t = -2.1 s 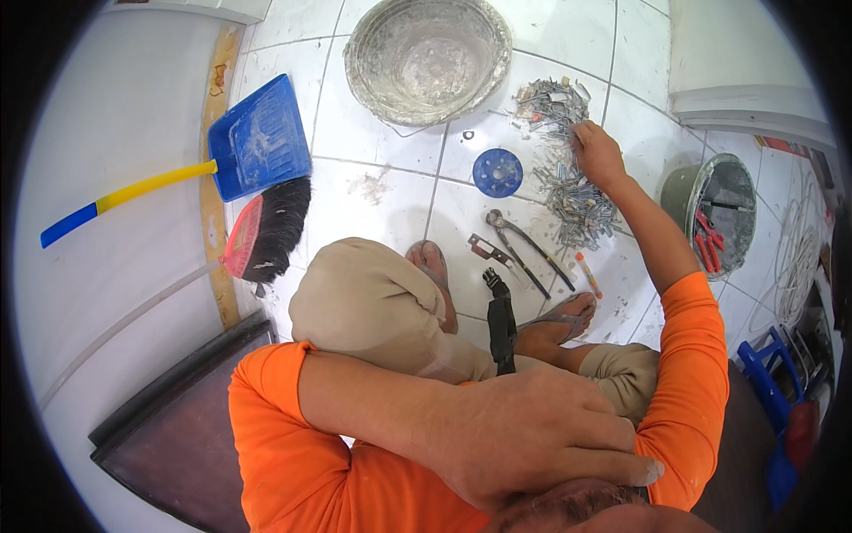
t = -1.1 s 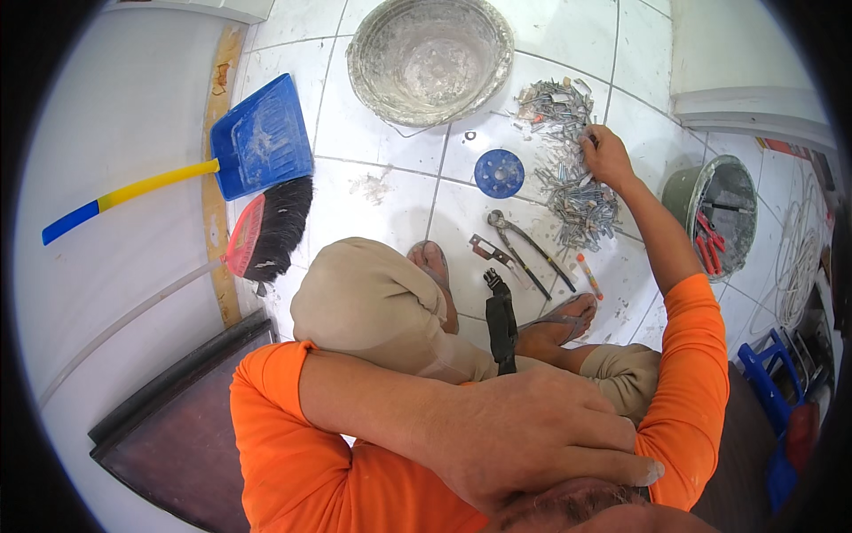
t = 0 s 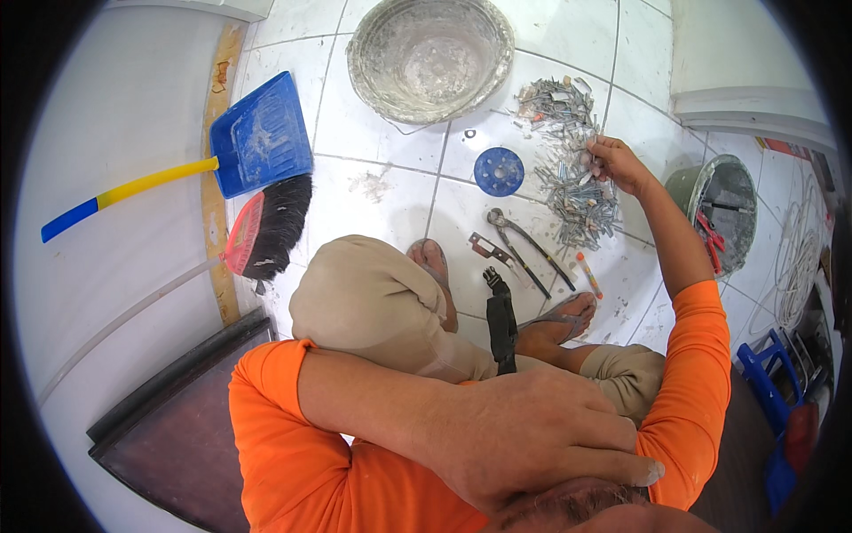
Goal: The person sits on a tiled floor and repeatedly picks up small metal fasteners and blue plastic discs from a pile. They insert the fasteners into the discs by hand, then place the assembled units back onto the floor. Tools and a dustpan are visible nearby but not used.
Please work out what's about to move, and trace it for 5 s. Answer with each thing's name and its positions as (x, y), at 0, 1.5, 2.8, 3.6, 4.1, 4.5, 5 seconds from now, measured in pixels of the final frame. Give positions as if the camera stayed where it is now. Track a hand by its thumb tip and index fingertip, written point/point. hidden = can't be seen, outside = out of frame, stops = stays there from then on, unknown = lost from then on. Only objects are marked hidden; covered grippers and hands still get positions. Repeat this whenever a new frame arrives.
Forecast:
handful of small metal screws: (595, 157) (590, 177) hidden hidden (589, 143) hidden hidden
left hand: (557, 522)/(651, 464) (556, 519)/(647, 463) (556, 530)/(645, 470) (557, 529)/(648, 467) (554, 530)/(651, 464) (557, 532)/(648, 467) outside/(638, 477)
right hand: (588, 143)/(585, 152) (591, 184)/(589, 187) (589, 157)/(587, 155) (570, 137)/(571, 130) (579, 126)/(569, 129) (555, 135)/(563, 137) (568, 145)/(577, 142)

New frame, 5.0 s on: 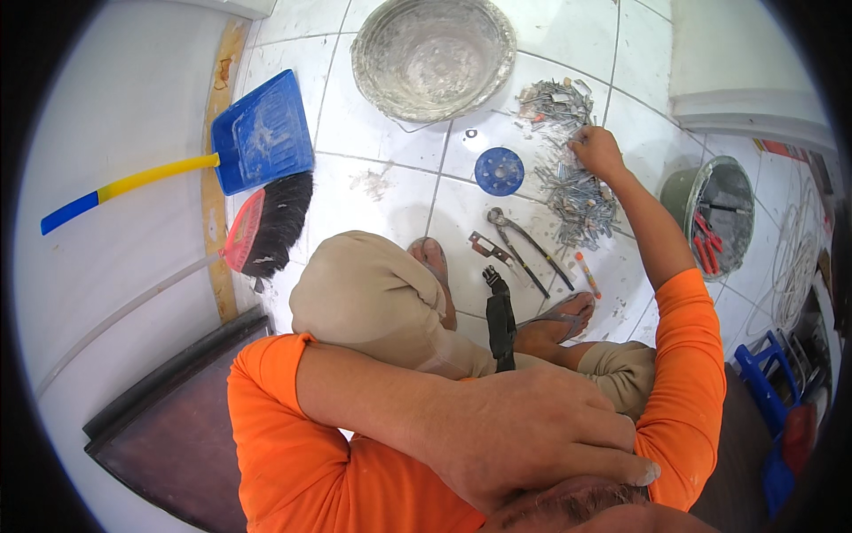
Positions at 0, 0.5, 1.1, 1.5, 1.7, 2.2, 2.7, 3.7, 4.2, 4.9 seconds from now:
small silver bolt: hidden hidden hidden hidden hidden (573, 146) (568, 147) (549, 199) (559, 192) (564, 196)
handful of small metal screws: hidden hidden (592, 156) (588, 155) (586, 152) (580, 153) (578, 153) (576, 165) (575, 177) (613, 186)
left hand: (556, 526)/(643, 465) (557, 528)/(646, 471) (563, 521)/(649, 463) (561, 522)/(646, 462) (562, 522)/(645, 462) (562, 519)/(644, 460) (560, 521)/(641, 466) (540, 218)/(544, 197) (554, 198)/(544, 198) (553, 191)/(553, 186)
right hand: (570, 143)/(579, 141) (571, 140)/(576, 149) (579, 146)/(575, 147) (583, 146)/(572, 142) (583, 143)/(570, 140) (580, 155)/(560, 139) (577, 153)/(558, 139) (563, 190)/(512, 155) (578, 135)/(553, 154) (581, 198)/(565, 192)

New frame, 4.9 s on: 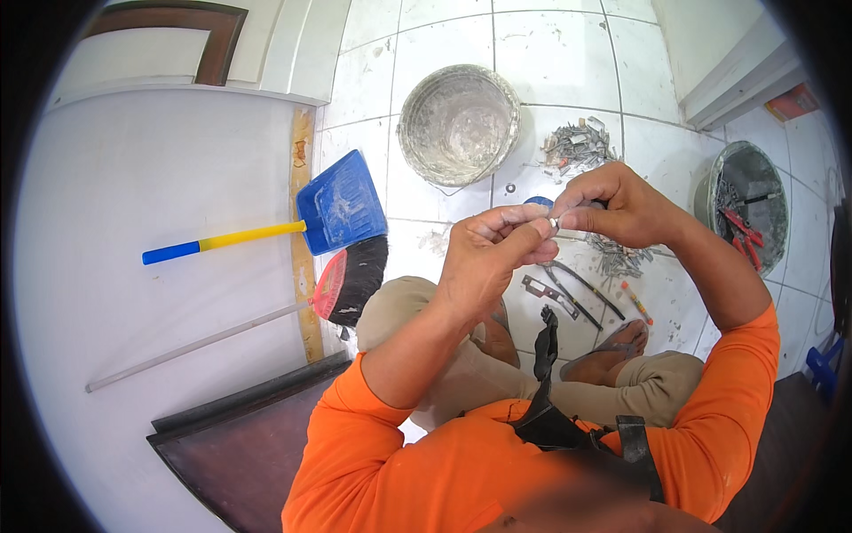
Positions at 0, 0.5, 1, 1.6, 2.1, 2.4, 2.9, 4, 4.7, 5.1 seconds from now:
small silver bolt: (554, 224) (559, 242) (552, 248) (549, 248) (556, 236) (554, 220) (563, 230) (536, 203) (552, 216) (553, 221)
handful of small metal screws: (595, 205) (596, 218) (591, 225) (594, 220) (596, 217) hidden hidden hidden hidden hidden
left hand: (540, 221)/(547, 218) (546, 248)/(549, 244) (544, 254)/(545, 249) (541, 243)/(545, 246) (545, 241)/(551, 232) (556, 240)/(553, 219) (564, 249)/(562, 228) (533, 216)/(538, 201) (546, 226)/(554, 214) (546, 234)/(553, 220)
right hand: (565, 222)/(559, 221) (567, 244)/(563, 238) (563, 250)/(561, 245) (564, 251)/(560, 242) (568, 240)/(564, 232) (565, 225)/(560, 227) (569, 228)/(558, 223) (569, 208)/(551, 189) (583, 221)/(554, 194) (581, 227)/(555, 209)

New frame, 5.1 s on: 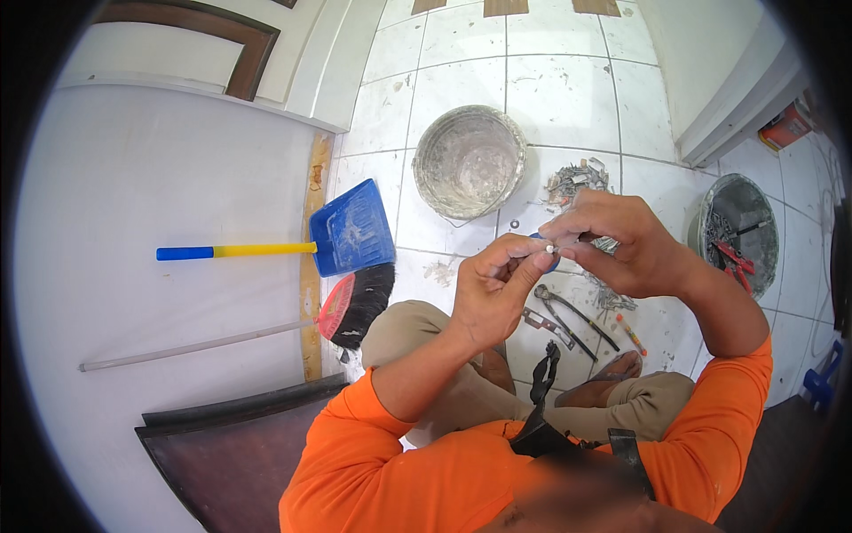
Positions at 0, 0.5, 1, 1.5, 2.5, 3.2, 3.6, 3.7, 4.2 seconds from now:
right hand: (574, 251)/(550, 236) (574, 254)/(557, 244) (561, 251)/(548, 248) (553, 249)/(548, 244) (572, 258)/(555, 259) (562, 239)/(544, 213) (568, 245)/(539, 215) (570, 247)/(540, 216) (559, 251)/(541, 230)

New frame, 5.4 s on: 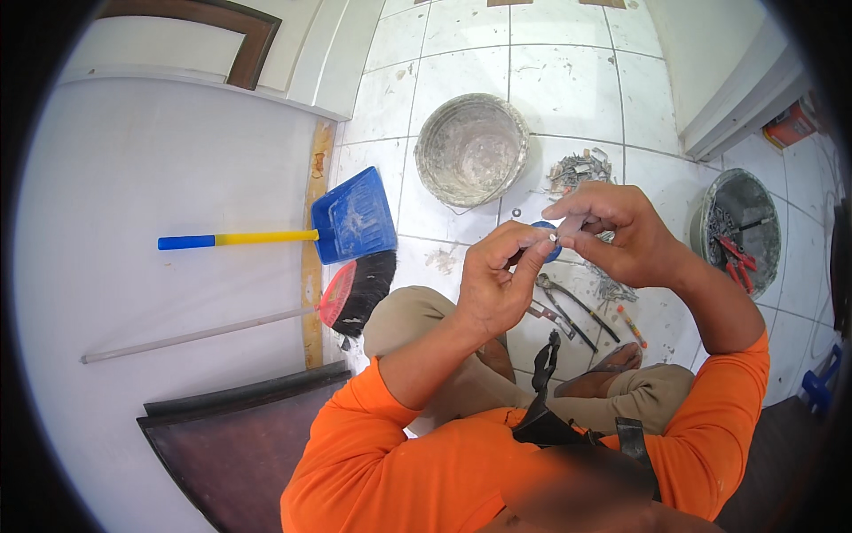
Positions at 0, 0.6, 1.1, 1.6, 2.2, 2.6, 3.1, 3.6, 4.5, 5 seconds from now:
right hand: (574, 241)/(552, 219) (558, 236)/(548, 216) (566, 238)/(550, 215) (567, 246)/(551, 226) (563, 232)/(555, 218) (568, 243)/(549, 225) (563, 249)/(541, 215) (561, 250)/(541, 212) (559, 239)/(557, 241) (564, 249)/(562, 252)

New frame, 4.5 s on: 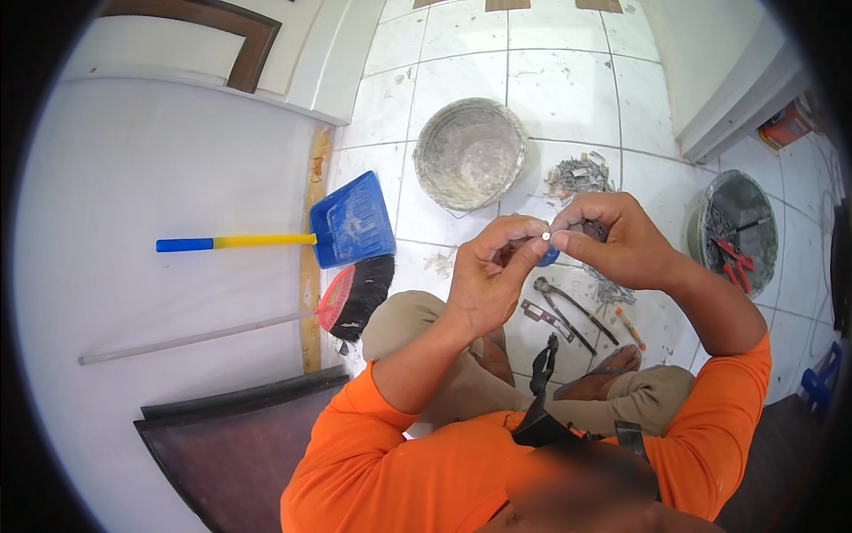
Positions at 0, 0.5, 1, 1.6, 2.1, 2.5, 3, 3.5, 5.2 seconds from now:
left hand: (541, 246)/(544, 231) (545, 253)/(549, 244) (548, 258)/(550, 247) (547, 261)/(549, 251) (535, 245)/(537, 234) (537, 248)/(539, 235) (541, 259)/(549, 247) stops
right hand: (560, 240)/(557, 243) (565, 251)/(563, 254) (567, 252)/(565, 257) (564, 248)/(565, 260) (560, 240)/(551, 244) (558, 244)/(554, 248) (564, 251)/(562, 253) stops

